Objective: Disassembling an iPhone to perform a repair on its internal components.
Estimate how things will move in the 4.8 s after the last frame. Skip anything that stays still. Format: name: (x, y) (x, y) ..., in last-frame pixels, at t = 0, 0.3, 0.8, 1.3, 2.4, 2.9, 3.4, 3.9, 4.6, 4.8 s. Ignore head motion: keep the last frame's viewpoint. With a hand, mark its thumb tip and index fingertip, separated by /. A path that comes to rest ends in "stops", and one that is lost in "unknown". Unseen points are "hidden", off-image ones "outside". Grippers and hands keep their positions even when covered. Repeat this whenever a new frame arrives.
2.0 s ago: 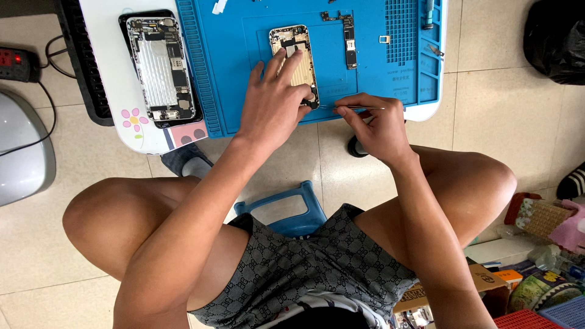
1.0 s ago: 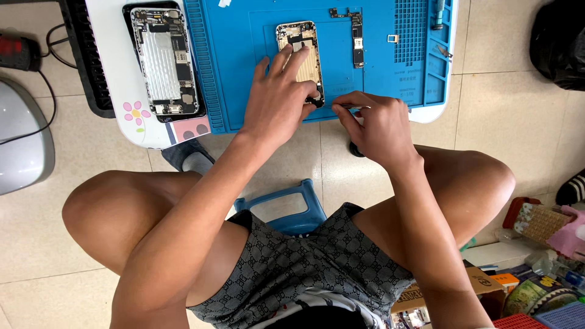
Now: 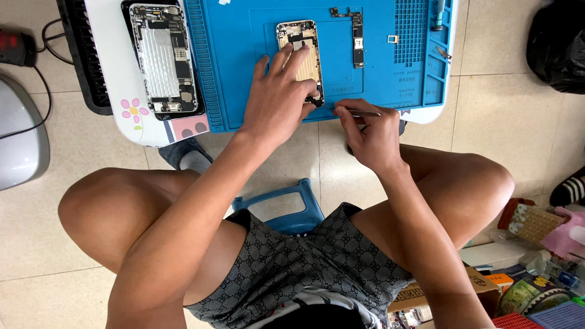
curved metal tweezers: (358, 112) (362, 116) (361, 116) (362, 116) (403, 104) (386, 114) (377, 105) (373, 114) (372, 128) (401, 113)
left hand: (314, 106)/(312, 94) (314, 107)/(313, 93) (314, 106)/(314, 93) (314, 107)/(312, 94) (313, 112)/(315, 94) (340, 107)/(344, 101) (339, 106)/(360, 93) (335, 108)/(360, 93) (340, 104)/(354, 91) (337, 105)/(352, 94)
right hand: (341, 108)/(337, 106) (344, 112)/(339, 105) (342, 112)/(340, 106) (343, 111)/(339, 106) (391, 97)/(387, 94) (378, 105)/(377, 103) (369, 117)/(366, 108) (374, 121)/(364, 113) (379, 125)/(367, 121) (392, 111)/(391, 100)

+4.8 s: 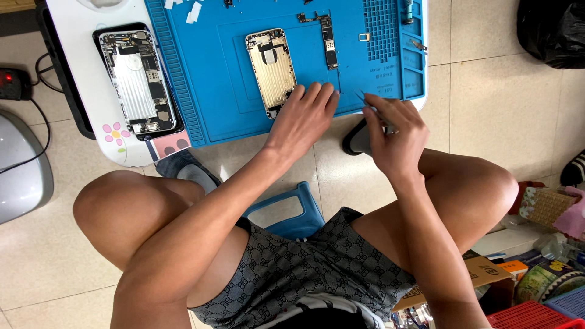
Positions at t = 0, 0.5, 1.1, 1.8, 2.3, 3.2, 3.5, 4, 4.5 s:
left hand: (315, 107)/(328, 95) (301, 111)/(301, 84) (292, 114)/(284, 80) (291, 112)/(283, 84) stops

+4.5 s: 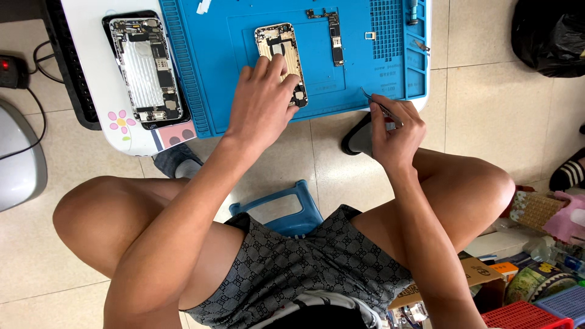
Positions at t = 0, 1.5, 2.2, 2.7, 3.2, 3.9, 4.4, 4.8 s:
curved metal tweezers: (385, 110) (379, 104) (392, 100) (392, 94) (337, 102) (336, 91) (339, 89) (404, 53)
left hand: (297, 109)/(290, 81) (333, 116)/(344, 89) (332, 116)/(343, 90) (326, 106)/(321, 94) (285, 120)/(281, 100) (288, 111)/(288, 102) (286, 110)/(287, 102) (287, 114)/(283, 105)
right hand: (375, 104)/(373, 96) (365, 101)/(363, 93) (378, 97)/(377, 88) (377, 89)/(384, 79) (323, 100)/(323, 97) (326, 88)/(327, 88) (326, 88)/(327, 87) (399, 55)/(393, 57)

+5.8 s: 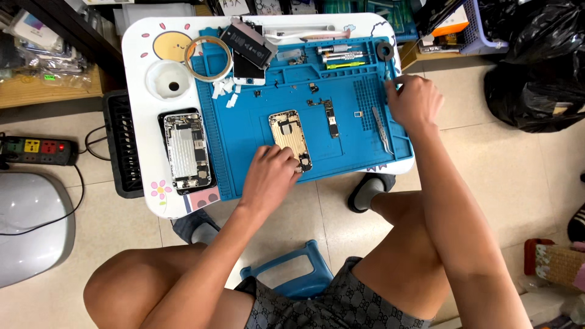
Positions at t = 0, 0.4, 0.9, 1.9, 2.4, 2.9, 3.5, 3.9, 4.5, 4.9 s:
teal precision screwdriver: (392, 80) (391, 78) (340, 138) (312, 152) (309, 153) (307, 152) hidden hidden hidden hidden
left hand: (297, 177)/(294, 167) (297, 177)/(303, 155) (298, 176)/(300, 156) (295, 175)/(295, 160) (295, 174)/(296, 159) (295, 175)/(296, 159) (294, 177)/(292, 163) stops
right hand: (390, 87)/(393, 86) (390, 87)/(396, 91) (343, 132)/(338, 135) (312, 152)/(310, 153) (310, 153)/(309, 153) (309, 152)/(308, 153) (298, 153)/(318, 164) (292, 163)/(315, 170) (299, 161)/(326, 163) (300, 168)/(304, 164)

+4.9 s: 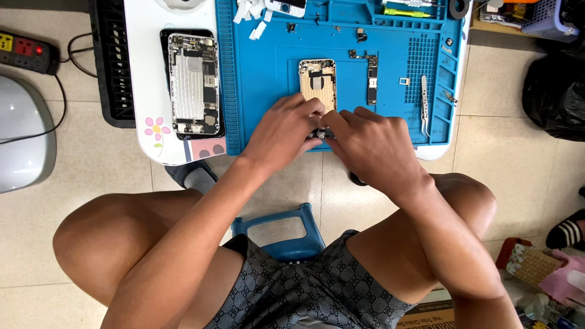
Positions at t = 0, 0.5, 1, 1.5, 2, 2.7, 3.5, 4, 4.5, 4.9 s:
right hand: (329, 137)/(336, 134) (330, 134)/(332, 121) (332, 126)/(348, 140) (332, 125)/(345, 144) (338, 125)/(346, 140) (331, 126)/(332, 124) (328, 124)/(329, 124) (327, 125)/(347, 140) (329, 129)/(336, 130) (332, 127)/(335, 124)

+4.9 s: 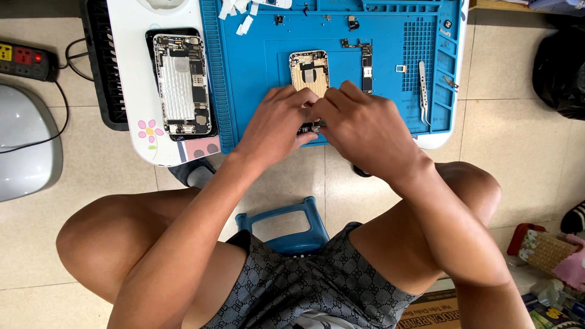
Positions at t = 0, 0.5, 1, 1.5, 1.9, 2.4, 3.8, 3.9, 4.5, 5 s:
teal precision screwdriver: hidden hidden hidden hidden hidden hidden (359, 116) (368, 106) (336, 114) hidden
left hand: (312, 138)/(311, 126) (311, 137)/(304, 129) (310, 137)/(307, 128) (310, 138)/(304, 126) (313, 137)/(305, 129) (311, 139)/(308, 132) (311, 137)/(314, 126) (311, 137)/(314, 126) (310, 136)/(316, 111) (310, 137)/(315, 110)
right hand: (325, 120)/(328, 117) (316, 113)/(318, 125) (321, 111)/(331, 120) (314, 113)/(318, 120) (316, 118)/(315, 123) (316, 118)/(328, 115) (343, 120)/(348, 116) (348, 113)/(356, 109) (331, 135)/(328, 107) (330, 132)/(327, 100)

